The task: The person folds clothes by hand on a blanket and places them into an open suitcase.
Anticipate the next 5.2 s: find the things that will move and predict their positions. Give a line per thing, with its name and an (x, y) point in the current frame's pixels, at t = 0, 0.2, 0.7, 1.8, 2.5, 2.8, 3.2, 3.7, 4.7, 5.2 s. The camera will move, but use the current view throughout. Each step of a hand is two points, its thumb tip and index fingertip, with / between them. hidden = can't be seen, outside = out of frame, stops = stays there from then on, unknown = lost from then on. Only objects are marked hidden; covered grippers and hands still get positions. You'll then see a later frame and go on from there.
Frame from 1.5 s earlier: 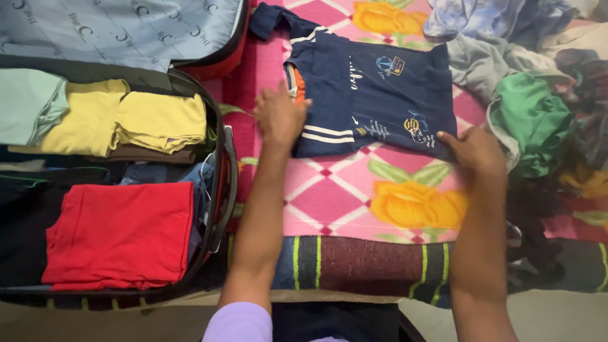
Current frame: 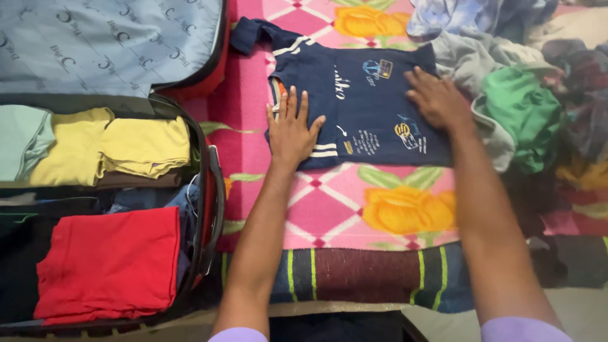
left hand: (322, 117)/(302, 91) (325, 118)/(306, 91) (323, 118)/(303, 91) (333, 125)/(303, 91) (332, 139)/(313, 106) (300, 128)/(279, 105) (286, 128)/(269, 108) (259, 99)/(253, 89) (300, 67)/(295, 43) (297, 65)/(296, 49)
right hand: (410, 95)/(409, 72) (437, 64)/(438, 60) (434, 44)/(442, 33) (393, 104)/(399, 84) (388, 138)/(391, 113) (428, 130)/(449, 112) (431, 137)/(455, 117) (328, 160)/(335, 139) (328, 165)/(327, 153) (293, 172)/(292, 151)

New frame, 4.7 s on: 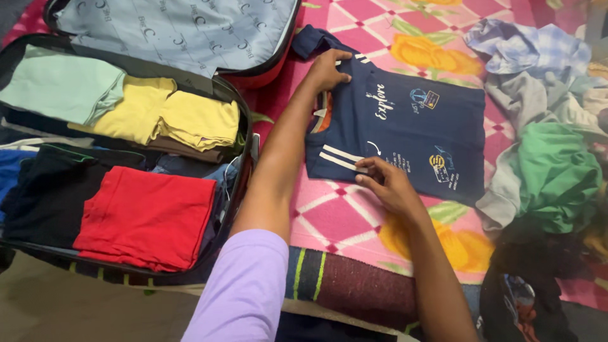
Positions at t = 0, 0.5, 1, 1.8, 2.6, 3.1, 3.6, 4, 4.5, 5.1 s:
navy long-sleeved printed shirt: (394, 128) (394, 127) (399, 129) (399, 127) (399, 130) (400, 130) (401, 126) (402, 127) (406, 136) (404, 133)
left hand: (348, 80)/(348, 56) (346, 77)/(348, 62) (346, 77)/(348, 60) (358, 92)/(355, 74) (331, 47)/(313, 26) (335, 39)/(328, 11) (348, 66)/(348, 57) (361, 81)/(361, 74) (346, 141)/(350, 141) (347, 182)/(341, 171)
right hand: (357, 179)/(358, 167) (322, 178)/(326, 158) (322, 164)/(317, 161) (306, 178)/(323, 141) (305, 195)/(315, 156) (306, 194)/(314, 156) (306, 193)/(312, 155) (383, 132)/(389, 120) (367, 148)/(366, 143) (368, 150)/(366, 143)

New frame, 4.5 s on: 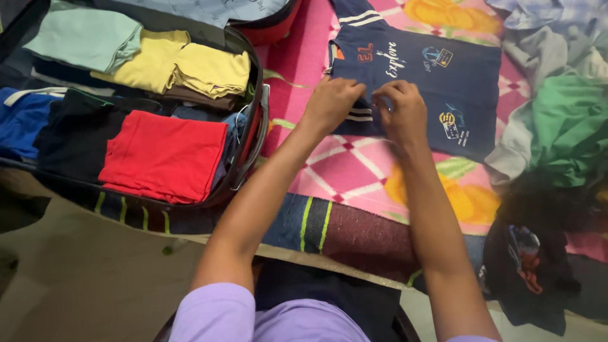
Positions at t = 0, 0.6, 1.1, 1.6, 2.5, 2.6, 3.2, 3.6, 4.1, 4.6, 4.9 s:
left hand: (355, 95)/(359, 95) (356, 135)/(350, 126) (348, 119)/(345, 80) (365, 124)/(339, 76) (368, 82)/(353, 52) (378, 61)/(365, 31) (369, 68)/(339, 38) (363, 63)/(336, 36) (357, 62)/(338, 35) (362, 72)/(342, 41) (365, 75)/(341, 41)
right hand: (376, 101)/(374, 95) (377, 103)/(375, 97) (340, 116)/(343, 85) (381, 84)/(388, 64) (407, 79)/(423, 58) (384, 91)/(394, 68) (427, 75)/(437, 55) (418, 27)/(422, 18) outside outside outside

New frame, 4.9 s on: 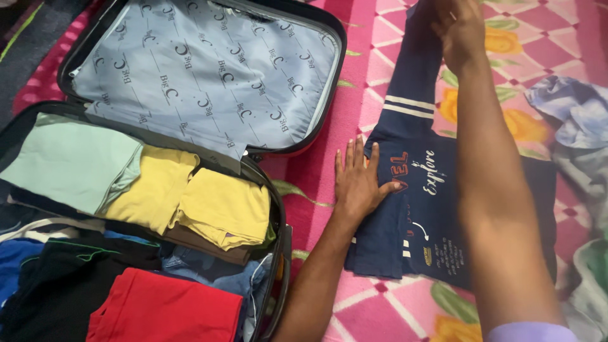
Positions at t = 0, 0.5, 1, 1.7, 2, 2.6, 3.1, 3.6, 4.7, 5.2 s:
navy long-sleeved printed shirt: (451, 204) (452, 204) (451, 208) (451, 201) (448, 201) (449, 205) (464, 217) (469, 223) (474, 230) (469, 218)
left hand: (401, 186)/(373, 141) (402, 181)/(366, 140) (408, 188)/(379, 141) (408, 190)/(375, 141) (406, 190)/(375, 140) (394, 156)/(380, 139) (392, 141)/(378, 130) (396, 157)/(377, 128) (389, 163)/(393, 140) (405, 160)/(409, 135)
right hand: outside (491, 6)/outside (391, 144)/(380, 126) (434, 38)/(447, 20) (445, 47)/(463, 37) (438, 79)/(431, 68) (436, 191)/(434, 177) (425, 278)/(417, 264) (401, 306)/(399, 290) (461, 180)/(467, 155)

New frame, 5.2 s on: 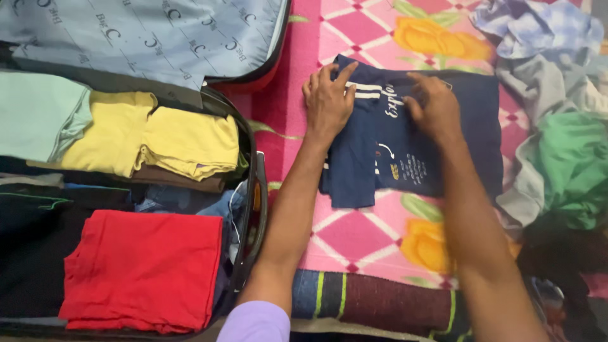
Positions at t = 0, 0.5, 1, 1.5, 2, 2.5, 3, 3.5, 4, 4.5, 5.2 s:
left hand: (354, 88)/(355, 62) (350, 86)/(344, 70) (374, 120)/(341, 68) (345, 85)/(344, 65) (348, 81)/(346, 69) (346, 85)/(346, 71) (361, 123)/(344, 68) (366, 130)/(335, 71) (339, 74)/(327, 62) (326, 74)/(325, 65) (324, 80)/(323, 62)
right hand: (404, 100)/(407, 75) (398, 60)/(399, 56) (373, 66)/(381, 47) (341, 146)/(359, 113) (371, 150)/(368, 128) (330, 244)/(327, 195) (355, 116)/(353, 84) (382, 52)/(395, 29) (352, 218)/(352, 188) (359, 206)/(350, 194) (368, 195)/(366, 184)

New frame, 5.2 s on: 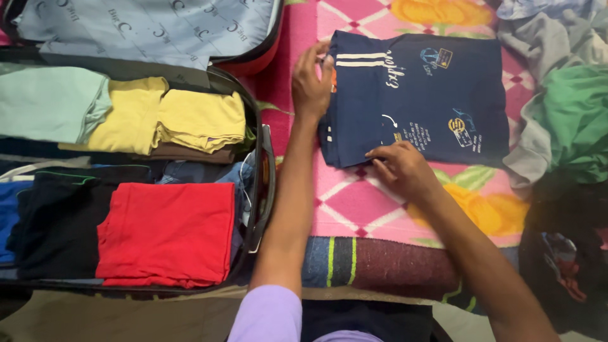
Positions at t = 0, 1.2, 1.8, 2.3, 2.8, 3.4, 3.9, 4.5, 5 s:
left hand: (325, 58)/(323, 40) (352, 44)/(344, 32) (346, 38)/(340, 32) (346, 81)/(345, 48) (340, 56)/(328, 37) (342, 36)/(338, 28) (336, 29)/(332, 17) (361, 67)/(345, 42) (374, 77)/(362, 47)
right hand: (375, 165)/(373, 154) (375, 57)/(382, 44) (372, 48)/(382, 37) (341, 85)/(345, 54) (370, 102)/(375, 84) (347, 91)/(348, 88) (345, 100)/(346, 83) (366, 98)/(368, 81) (422, 74)/(418, 62)

